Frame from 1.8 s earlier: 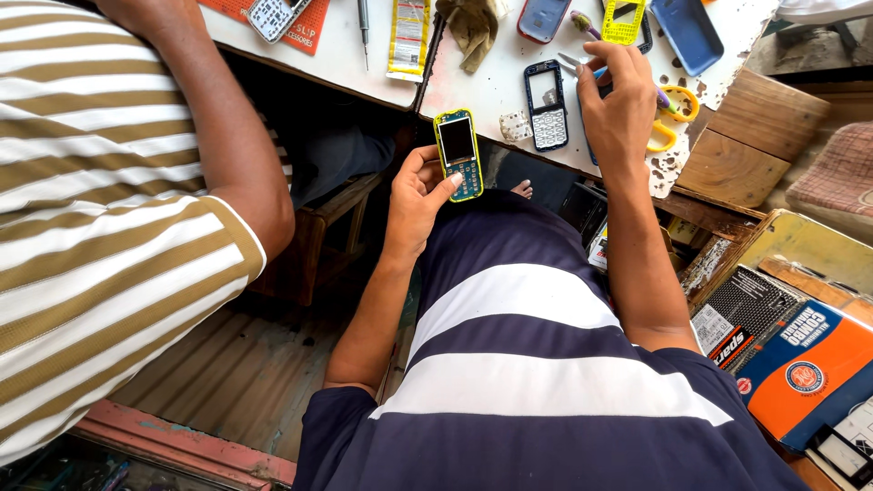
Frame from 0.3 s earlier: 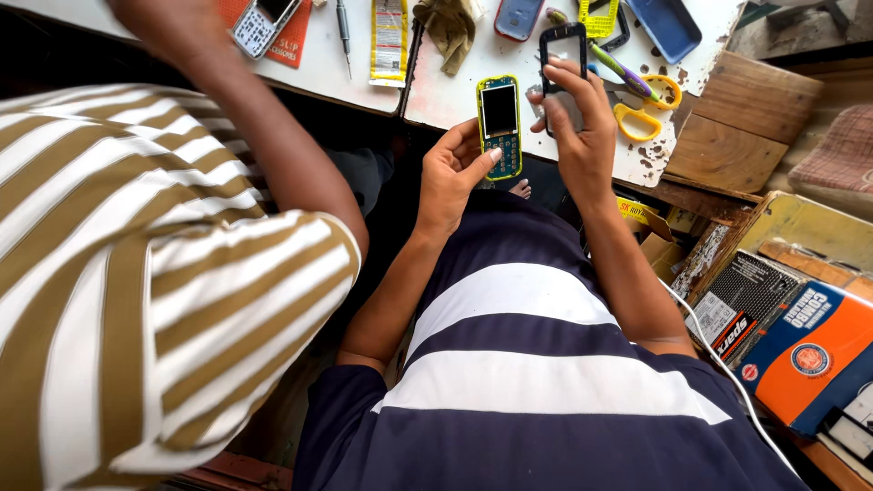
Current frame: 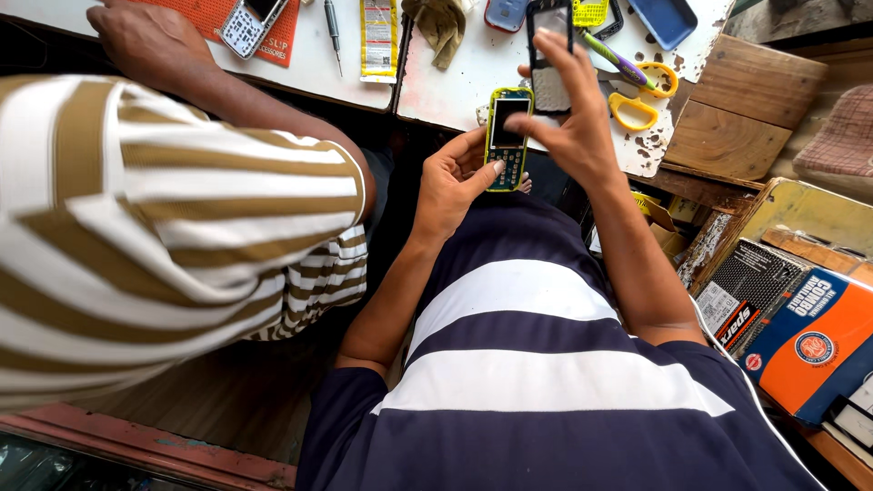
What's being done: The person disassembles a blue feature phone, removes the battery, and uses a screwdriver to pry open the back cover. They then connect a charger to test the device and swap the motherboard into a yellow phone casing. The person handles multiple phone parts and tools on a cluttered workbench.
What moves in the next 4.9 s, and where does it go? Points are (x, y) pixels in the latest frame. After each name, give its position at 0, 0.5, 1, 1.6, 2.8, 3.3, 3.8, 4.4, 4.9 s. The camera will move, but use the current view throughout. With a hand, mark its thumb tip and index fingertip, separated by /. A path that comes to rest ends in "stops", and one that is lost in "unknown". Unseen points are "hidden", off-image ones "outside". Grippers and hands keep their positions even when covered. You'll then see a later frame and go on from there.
yellow phone back housing: (509, 139) (512, 151) (512, 151) (511, 151) (516, 93) (514, 92) (495, 86) (512, 70) (475, 68)
phone motherboard with screen: (509, 140) (512, 152) (512, 152) (511, 152) hidden hidden hidden (530, 89) (569, 87)
black phone front cover with keypad: (550, 57) (573, 46) (555, 48) (584, 49) hidden hidden (519, 94) (544, 91) hidden
left hand: (498, 166)/(496, 127) (503, 175)/(502, 135) (502, 175)/(503, 136) (501, 176)/(500, 135) (526, 126)/(510, 85) (530, 120)/(516, 111) (492, 96)/(487, 91) (513, 99)/(501, 95) (497, 102)/(490, 81)
right hand: (505, 124)/(539, 39) (508, 109)/(559, 10) (506, 113)/(550, 19) (526, 105)/(580, 11) (546, 103)/(523, 75) (552, 104)/(522, 76) (561, 94)/(526, 71) (554, 93)/(533, 68) (587, 117)/(585, 69)

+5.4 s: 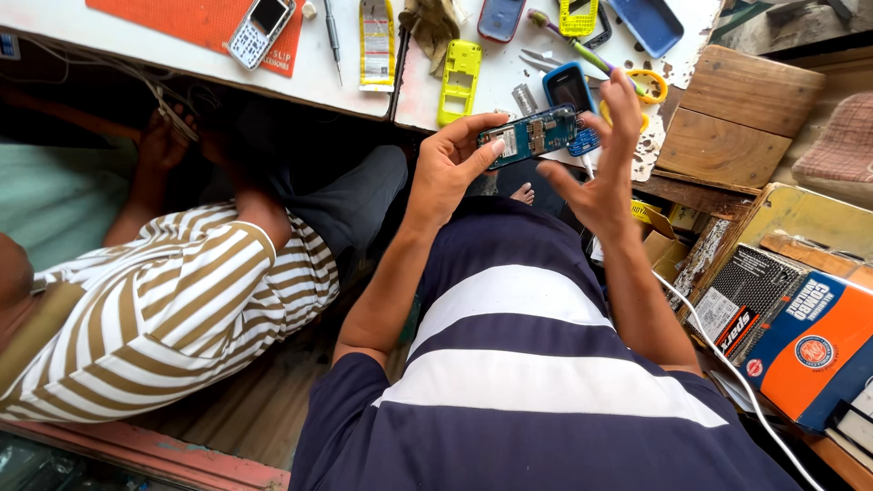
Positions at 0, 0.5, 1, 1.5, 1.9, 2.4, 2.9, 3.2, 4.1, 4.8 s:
phone motherboard with screen: (529, 136) (528, 156) (536, 165) (535, 166) (534, 158) (548, 179) (543, 180) (541, 187) (523, 153) (524, 154)
left hand: (501, 147)/(505, 119) (518, 186)/(519, 115) (521, 189)/(524, 119) (522, 191)/(524, 119) (521, 170)/(524, 111) (534, 178)/(552, 128) (533, 182)/(556, 131) (527, 177)/(542, 134) (534, 151)/(523, 105) (523, 147)/(497, 117)
right hand: (543, 169)/(592, 101) (527, 191)/(543, 148) (532, 194)/(542, 159) (535, 197)/(544, 162) (535, 188)/(542, 156) (558, 155)/(561, 142) (557, 157)/(564, 138) (564, 152)/(558, 137) (561, 178)/(551, 161) (557, 180)/(566, 145)

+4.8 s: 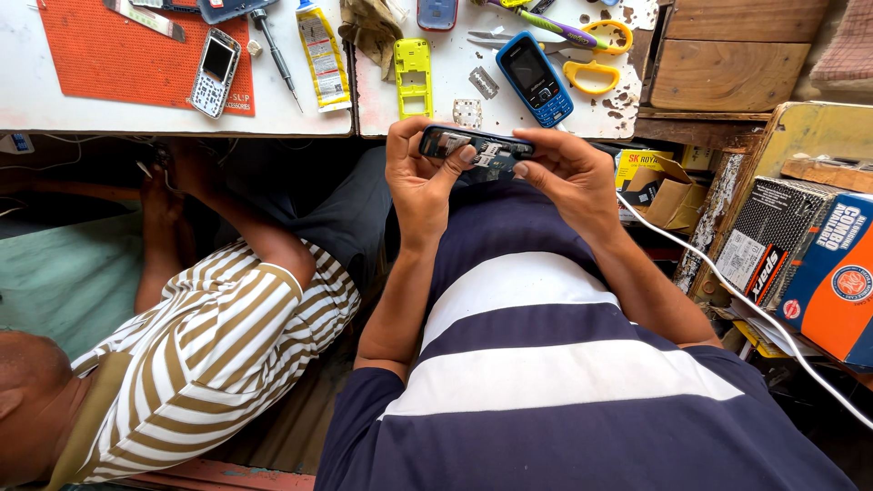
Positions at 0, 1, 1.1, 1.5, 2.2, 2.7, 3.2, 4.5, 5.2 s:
phone motherboard with screen: (477, 153) (497, 163) (500, 162) (505, 178) (529, 106) (516, 102) (506, 102) (523, 136) (524, 139)
black phone front cover with keypad: (476, 142) (496, 156) (499, 155) (502, 163) hidden hidden hidden hidden hidden
blue feature phone: (533, 80) (533, 80) (533, 80) (533, 80) (561, 74) (580, 87) (600, 89) (569, 83) (569, 84)
white charging cable: (696, 251) (696, 251) (696, 251) (696, 251) (730, 251) (754, 277) (759, 315) (762, 324) (761, 327)
left hand: (472, 148)/(439, 125) (495, 171)/(490, 148) (499, 175)/(491, 146) (493, 170)/(488, 153) (535, 60)/(529, 53) (498, 49)/(512, 44) (494, 57)/(495, 16) (542, 71)/(548, 60) (542, 74)/(548, 62)
right hand: (519, 170)/(520, 133) (516, 172)/(523, 145) (519, 171)/(524, 151) (530, 173)/(529, 153) (585, 131)/(593, 123) (606, 149)/(619, 138) (608, 156)/(606, 124) (598, 163)/(618, 152) (599, 160)/(617, 152)

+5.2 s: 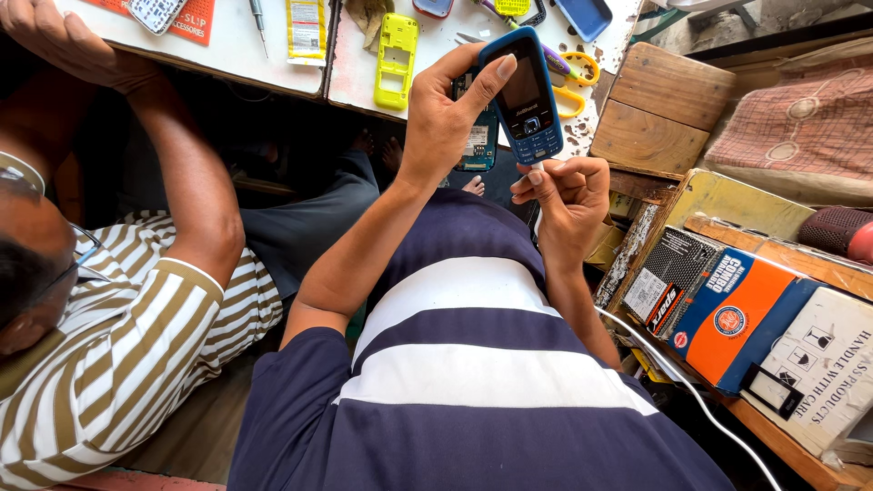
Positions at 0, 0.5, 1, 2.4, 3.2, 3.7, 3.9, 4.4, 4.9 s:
white charging cable: (648, 344) (653, 333) (653, 340) (652, 337) (632, 332) (639, 335) stops
right hand: (540, 171)/(557, 167) (531, 168)/(574, 141) (519, 171)/(560, 133) (519, 171)/(564, 132) (513, 166)/(555, 129) stops

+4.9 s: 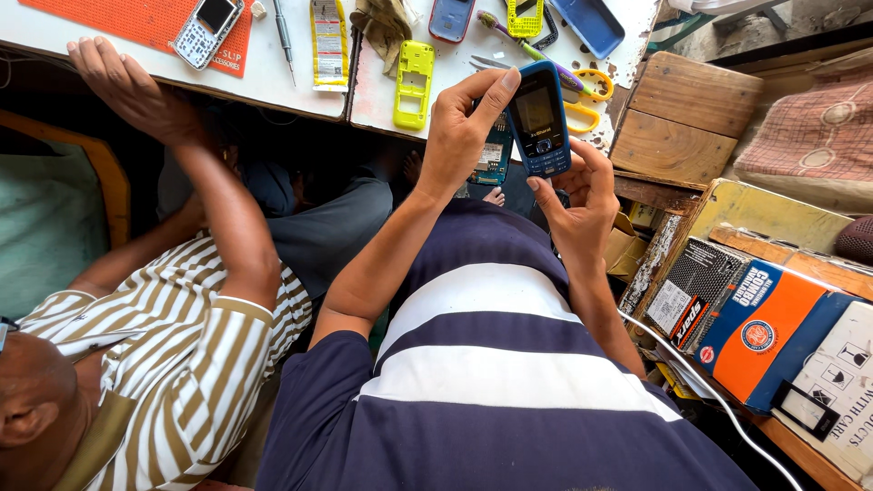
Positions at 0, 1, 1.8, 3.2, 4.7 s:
phone motherboard with screen: (492, 150) (493, 150) (493, 150) (484, 140) (476, 135)
blue feature phone: (539, 120) (539, 121) (538, 121) (531, 102) (531, 96)
white charging cable: (666, 344) (667, 340) (666, 341) (661, 315) (668, 324)
left hand: (513, 79)/(526, 86) (510, 81)/(525, 86) (511, 82)/(526, 89) (482, 71)/(502, 80) (470, 69)/(485, 56)
right hand: (529, 179)/(570, 141) (529, 179)/(570, 141) (529, 180)/(569, 141) (546, 167)/(560, 160) (547, 168)/(552, 164)

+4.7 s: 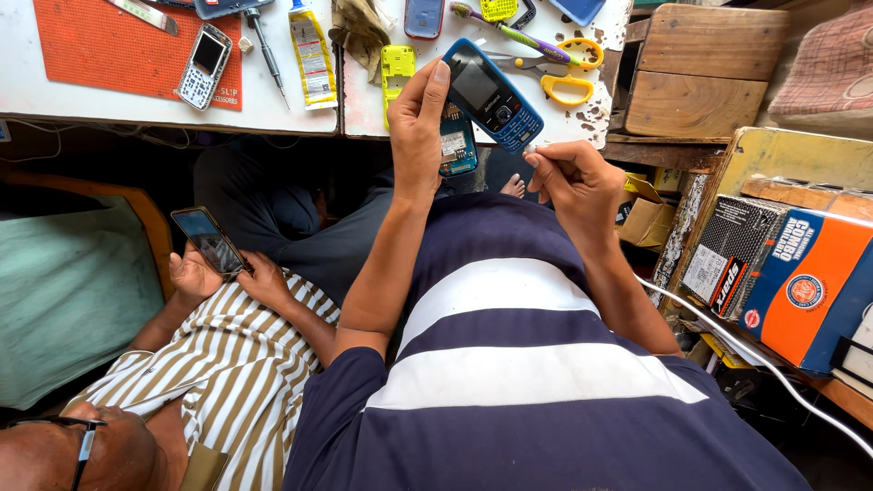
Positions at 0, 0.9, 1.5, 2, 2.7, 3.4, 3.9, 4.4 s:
phone motherboard with screen: (456, 136) (462, 142) (463, 152) (386, 156) (351, 171) (341, 180) (339, 175) (335, 174)
blue feature phone: (491, 95) (483, 105) (501, 124) (500, 117) (469, 122) stops
left hand: (438, 72)/(454, 56) (436, 93)/(447, 79) (459, 116)/(463, 100) (372, 131)/(371, 107) (346, 154)/(314, 122) (313, 150)/(327, 139) (309, 148)/(322, 133) (285, 148)/(320, 128)
right hand: (533, 158)/(538, 153) (522, 156)/(534, 143) (508, 150)/(524, 99) (507, 144)/(525, 94) (434, 121)/(432, 88) outside (384, 125)/(365, 54) (380, 142)/(352, 49)

